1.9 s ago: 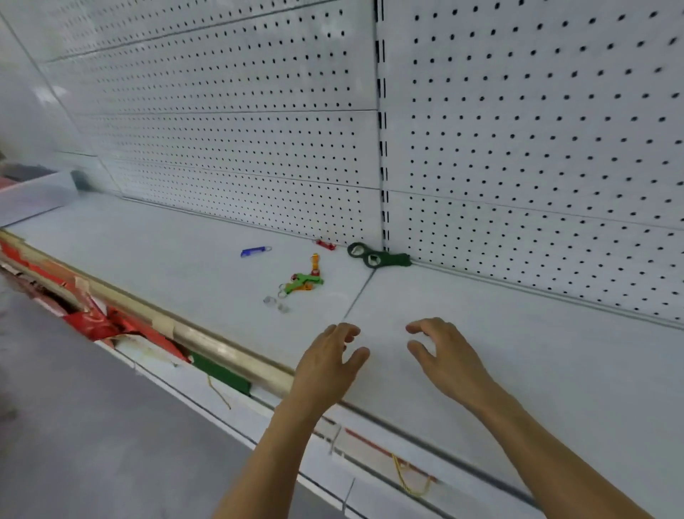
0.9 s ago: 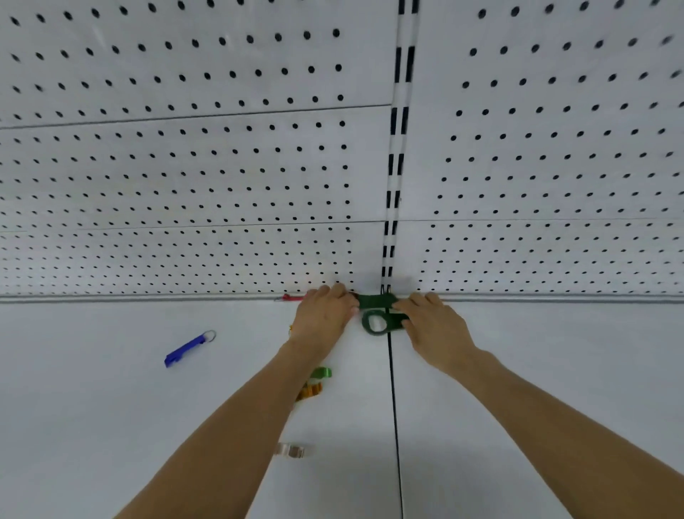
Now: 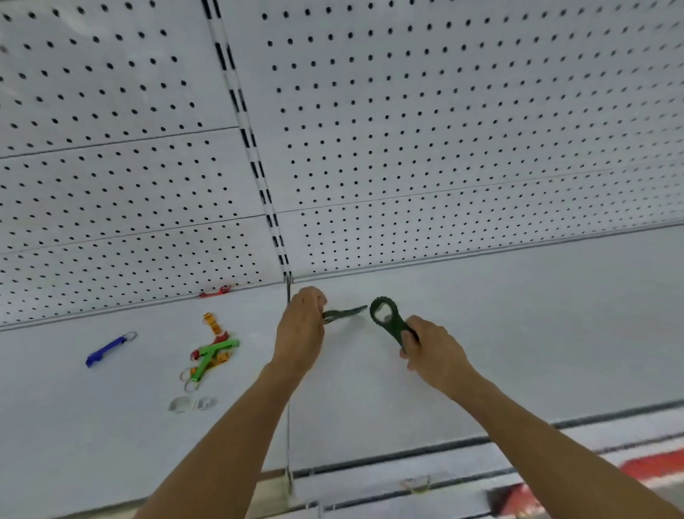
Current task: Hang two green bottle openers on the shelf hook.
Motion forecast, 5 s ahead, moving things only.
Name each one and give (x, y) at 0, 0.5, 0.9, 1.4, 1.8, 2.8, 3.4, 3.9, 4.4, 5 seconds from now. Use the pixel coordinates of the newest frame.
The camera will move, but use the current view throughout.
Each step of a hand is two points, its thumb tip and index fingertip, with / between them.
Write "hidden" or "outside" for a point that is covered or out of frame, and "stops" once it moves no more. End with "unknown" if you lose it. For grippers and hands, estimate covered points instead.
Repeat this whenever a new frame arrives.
large dark green bottle opener: (338, 314) (370, 334) (409, 322) outside outside outside outside outside outside outside
large dark green bottle opener: (394, 323) (456, 368) (482, 363) outside outside outside outside outside outside hidden
left hand: (309, 308)/(321, 307) (381, 357)/(365, 340) (399, 320)/(395, 330) outside outside outside outside outside outside outside
right hand: (406, 332)/(407, 342) (469, 380)/(469, 394) (495, 367)/(485, 379) outside outside outside outside outside outside outside

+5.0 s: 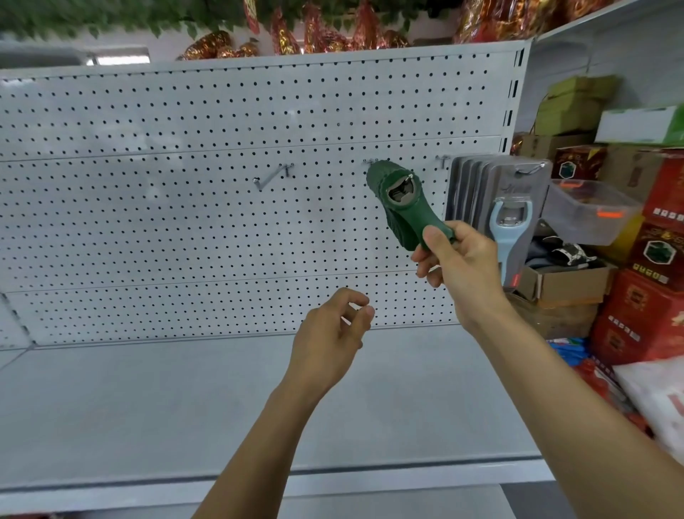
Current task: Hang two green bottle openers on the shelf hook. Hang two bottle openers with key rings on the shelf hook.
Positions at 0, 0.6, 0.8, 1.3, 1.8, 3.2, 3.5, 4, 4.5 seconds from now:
left hand: (369, 306)/(371, 306) (360, 416)/(347, 395) (324, 481)/(309, 454) outside outside outside outside outside outside
right hand: (429, 228)/(424, 233) (389, 416)/(382, 392) (346, 473)/(339, 446) outside outside outside outside outside outside

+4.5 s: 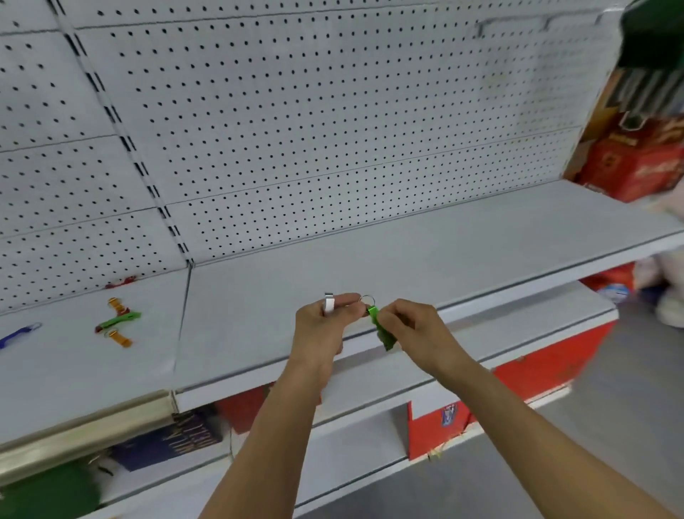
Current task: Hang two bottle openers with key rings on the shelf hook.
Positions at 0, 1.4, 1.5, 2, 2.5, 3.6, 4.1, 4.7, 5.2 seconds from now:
silver key ring bottle opener: (329, 305) (509, 113) (516, 105) (531, 95) (525, 93) (592, 52) (573, 48) (559, 52) (559, 52)
green key ring bottle opener: (382, 329) (595, 76) (607, 51) (570, 53) (544, 53) stops
left hand: (362, 306)/(361, 296) (525, 110)/(537, 114) (532, 101)/(543, 106) (548, 75)/(549, 80) (534, 71)/(530, 72) (597, 68)/(594, 66) (595, 86)/(573, 61) (567, 131)/(542, 109) (501, 256)/(475, 249)
right hand: (381, 315)/(381, 332) (621, 42)/(615, 47) (632, 16)/(628, 21) (591, 21)/(589, 26) (566, 25)/(562, 31) (622, 20)/(624, 22) (605, 10)/(603, 14) (584, 58)/(578, 51) (507, 240)/(495, 229)

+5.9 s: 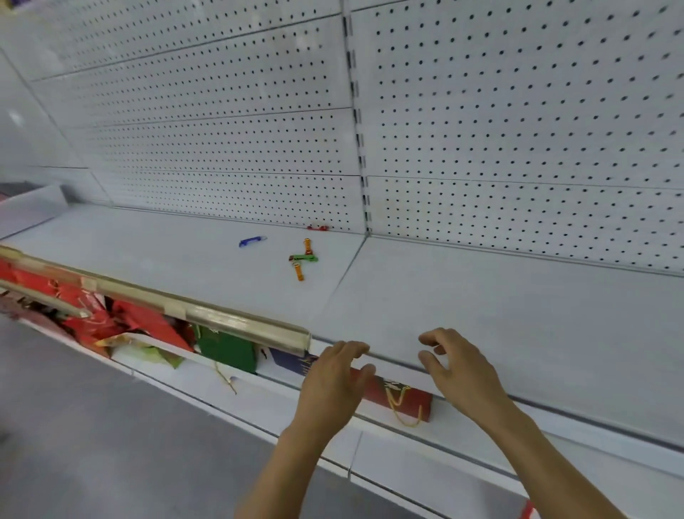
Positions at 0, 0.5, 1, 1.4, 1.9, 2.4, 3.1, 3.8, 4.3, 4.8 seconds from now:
green key ring bottle opener: (303, 257) (303, 257) (302, 257) (296, 249) (310, 278) (410, 317) outside hidden outside hidden
orange key ring bottle opener: (299, 272) (299, 272) (296, 265) (290, 272) (280, 285) (390, 307) outside outside outside outside
left hand: (374, 362)/(370, 344) (292, 285)/(290, 279) (295, 266)/(288, 259) (283, 262)/(285, 266) (300, 272)/(308, 277) (395, 290)/(400, 294) outside outside outside outside
right hand: (421, 349)/(418, 338) (316, 270)/(317, 266) (303, 257)/(313, 258) (300, 252)/(307, 254) (314, 287)/(322, 288) (420, 287)/(412, 294) outside unknown

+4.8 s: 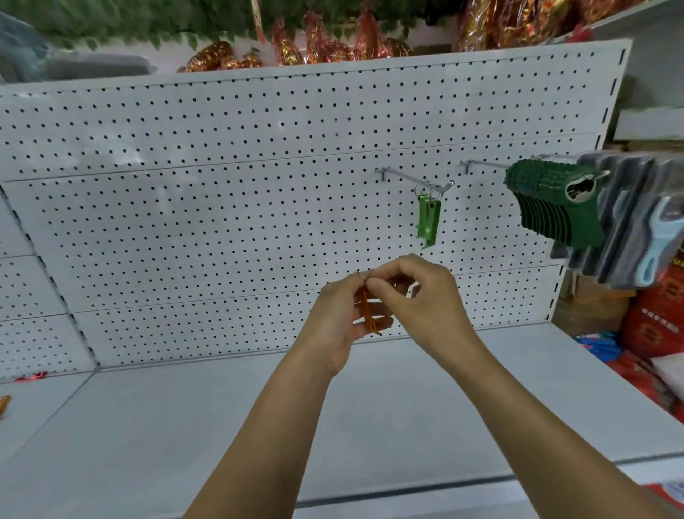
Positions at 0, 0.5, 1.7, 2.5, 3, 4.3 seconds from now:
orange key ring bottle opener: (367, 310) (401, 283) (440, 228) stops
left hand: (365, 281)/(394, 283) (405, 270)/(425, 269) (327, 383)/(317, 352) outside outside outside
right hand: (369, 283)/(368, 283) (416, 256)/(413, 262) (356, 371)/(355, 341) outside outside outside

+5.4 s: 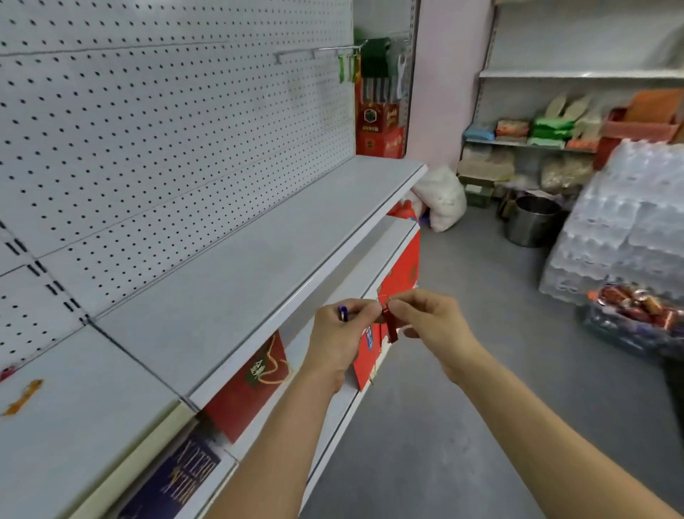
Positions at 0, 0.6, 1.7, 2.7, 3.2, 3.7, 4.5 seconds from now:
red key ring bottle opener: (390, 324) (432, 207) (381, 73) (373, 61) stops
blue key ring bottle opener: (343, 315) hidden (373, 130) (366, 109) (374, 111) (380, 110) (384, 74)
left hand: (375, 307)/(381, 310) (410, 187)/(416, 202) (376, 138)/(374, 125) (367, 106)/(367, 101) (371, 104)/(381, 111) (373, 106)/(385, 114) (383, 81)/(389, 90)
right hand: (393, 306)/(387, 310) (438, 193)/(434, 197) (386, 56)/(384, 57) (374, 81)/(374, 78) (374, 101)/(367, 101) (382, 101)/(383, 102) (385, 61)/(389, 63)

